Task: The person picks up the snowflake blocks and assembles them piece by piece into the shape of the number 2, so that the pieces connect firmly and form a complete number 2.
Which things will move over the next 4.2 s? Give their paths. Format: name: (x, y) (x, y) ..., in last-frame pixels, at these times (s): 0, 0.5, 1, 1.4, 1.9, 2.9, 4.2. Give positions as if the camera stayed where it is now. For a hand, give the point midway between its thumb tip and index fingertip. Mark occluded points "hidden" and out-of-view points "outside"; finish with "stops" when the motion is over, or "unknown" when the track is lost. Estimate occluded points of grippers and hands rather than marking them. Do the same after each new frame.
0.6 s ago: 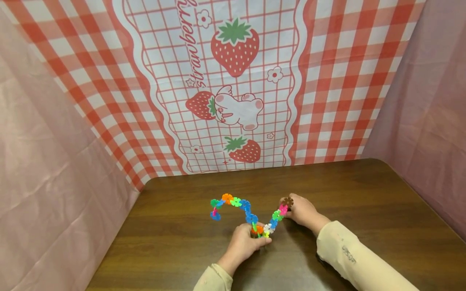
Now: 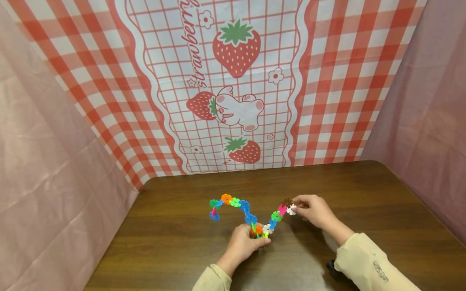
white snowflake block: (292, 209) (300, 199) (299, 201) (301, 206) (298, 202) (297, 201) hidden
right hand: (295, 206) (304, 195) (302, 197) (302, 200) stops

